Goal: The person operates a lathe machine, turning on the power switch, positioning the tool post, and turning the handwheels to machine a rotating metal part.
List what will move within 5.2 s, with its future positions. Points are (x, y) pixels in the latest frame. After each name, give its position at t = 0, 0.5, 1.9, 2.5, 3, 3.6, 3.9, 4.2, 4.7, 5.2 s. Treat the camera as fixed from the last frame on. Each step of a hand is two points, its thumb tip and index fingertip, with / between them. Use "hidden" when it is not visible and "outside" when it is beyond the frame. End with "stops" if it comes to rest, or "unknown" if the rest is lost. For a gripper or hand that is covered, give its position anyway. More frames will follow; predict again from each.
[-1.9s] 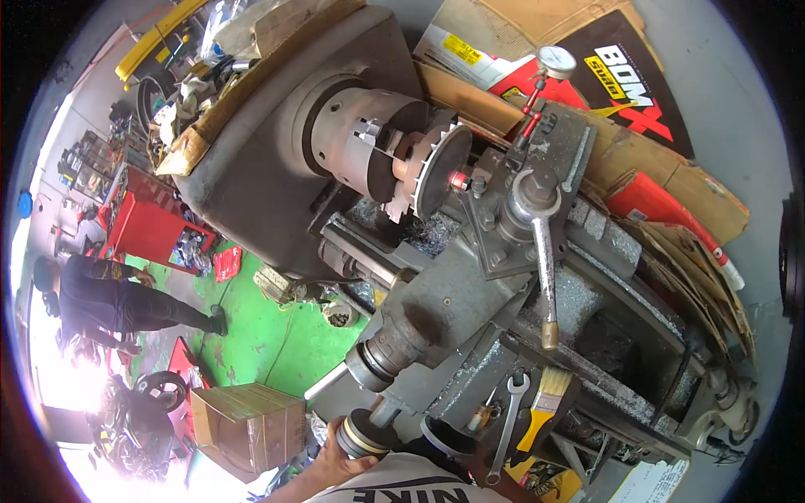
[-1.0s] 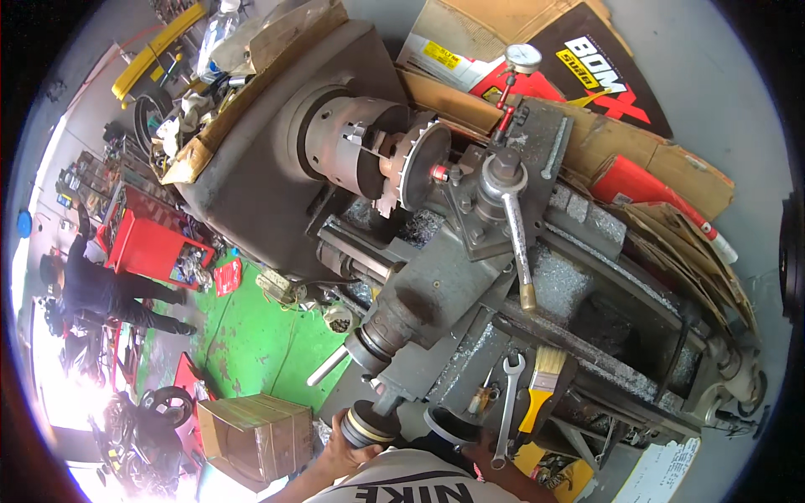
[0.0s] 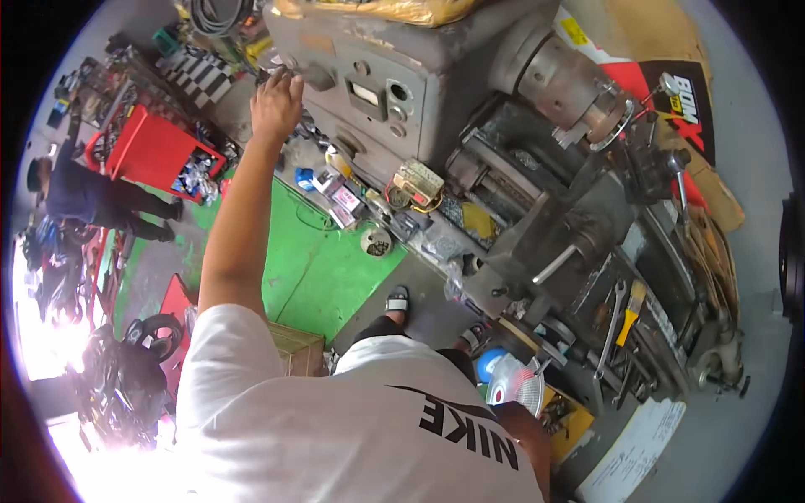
left hand: (297, 85)/(289, 78) (407, 223)/(401, 185) (405, 229)/(402, 201) (405, 230)/(403, 205) (406, 227)/(405, 208) (404, 225)/(401, 206) (396, 229)/(395, 201) (347, 263)/(349, 245) (335, 308)/(336, 298) (379, 305)/(383, 295)
right hand: (499, 410)/(496, 412) (427, 202)/(442, 194) (431, 192)/(451, 185) (400, 184)/(408, 176) (409, 189)/(411, 190) (407, 190)/(410, 192) (388, 189)/(383, 181) (370, 244)/(337, 212) (426, 356)/(419, 335) (423, 375)/(422, 359)

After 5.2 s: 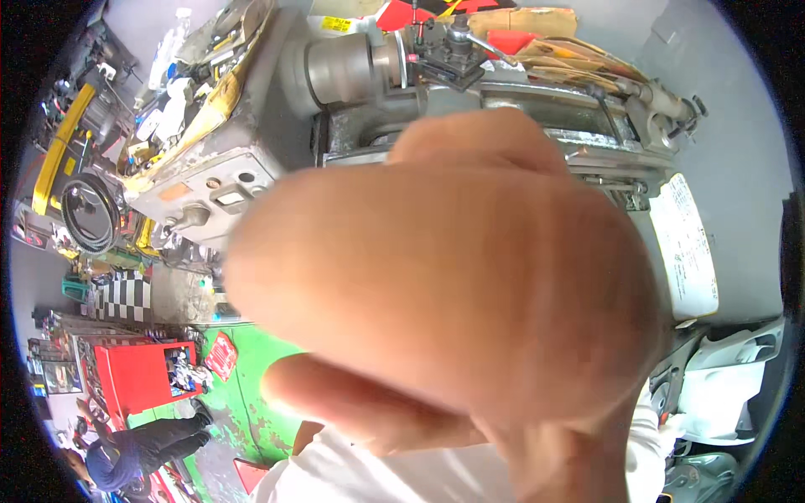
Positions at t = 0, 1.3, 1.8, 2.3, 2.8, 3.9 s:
left hand: (384, 340)/(382, 331) (353, 361)/(352, 356) (337, 373)/(344, 363) (388, 313)/(387, 311) (482, 282)/(445, 277) (495, 285)/(447, 277)
right hand: (372, 322)/(345, 304) (369, 346)/(340, 326) (520, 317)/(529, 326) (533, 263)/(529, 268) (513, 250)/(503, 261) (507, 258)/(497, 266)

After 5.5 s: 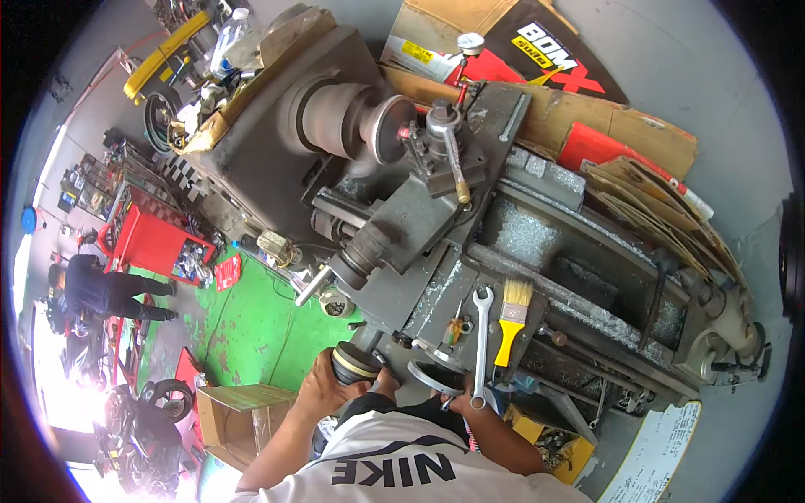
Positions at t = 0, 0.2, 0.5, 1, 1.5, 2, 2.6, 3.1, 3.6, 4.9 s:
right hand: (464, 366)/(446, 369) (464, 364)/(445, 367) (465, 362)/(444, 365) (465, 363)/(443, 367) (464, 362)/(442, 366) (463, 363)/(440, 369) (460, 407)/(457, 417) (402, 413)/(409, 404) (363, 377)/(367, 344) (354, 372)/(359, 348)

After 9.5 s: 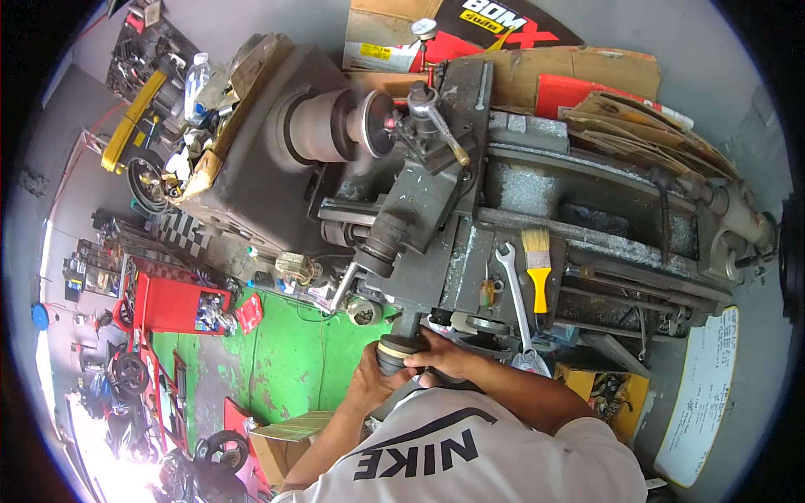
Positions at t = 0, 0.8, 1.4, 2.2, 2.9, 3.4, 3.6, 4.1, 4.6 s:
left hand: (416, 375)/(382, 347) (418, 375)/(380, 344) (416, 374)/(383, 346) (413, 374)/(385, 348) (414, 372)/(387, 351) (407, 369)/(393, 349) (404, 369)/(392, 350) (395, 366)/(394, 350) (414, 382)/(419, 376)
right hand: (409, 361)/(402, 338) (406, 362)/(401, 340) (410, 362)/(402, 337) (410, 359)/(403, 334) (404, 359)/(411, 327) (433, 365)/(436, 346) (452, 376)/(460, 369) (495, 379)/(495, 387) (522, 349)/(511, 352)

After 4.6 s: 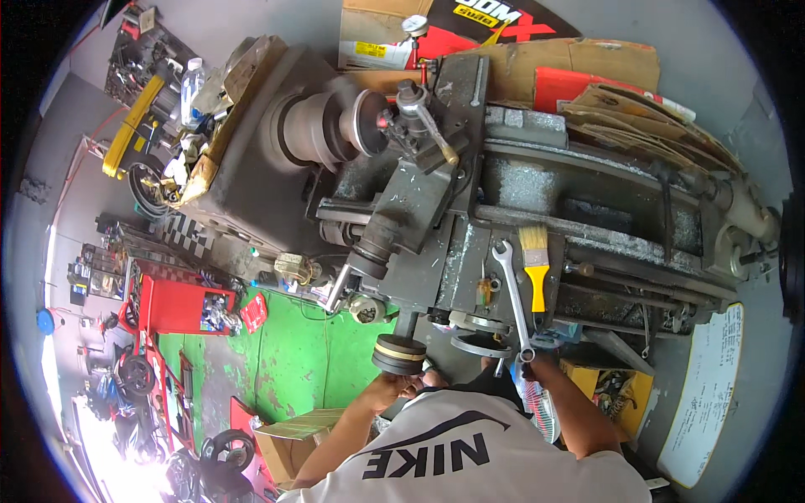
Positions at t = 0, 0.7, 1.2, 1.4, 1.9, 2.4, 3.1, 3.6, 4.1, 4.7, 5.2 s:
left hand: (413, 381)/(418, 375) (409, 386)/(416, 389) (380, 373)/(381, 376) (380, 378)/(380, 381) (386, 363)/(407, 360) (413, 370)/(384, 353) (417, 375)/(384, 350) (408, 375)/(382, 349) (416, 377)/(379, 350) stops
right hand: (523, 347)/(512, 350) (500, 345)/(490, 345) (498, 329)/(480, 343) (497, 328)/(479, 344) (496, 332)/(481, 344) (495, 332)/(479, 345) (501, 330)/(486, 340) stops

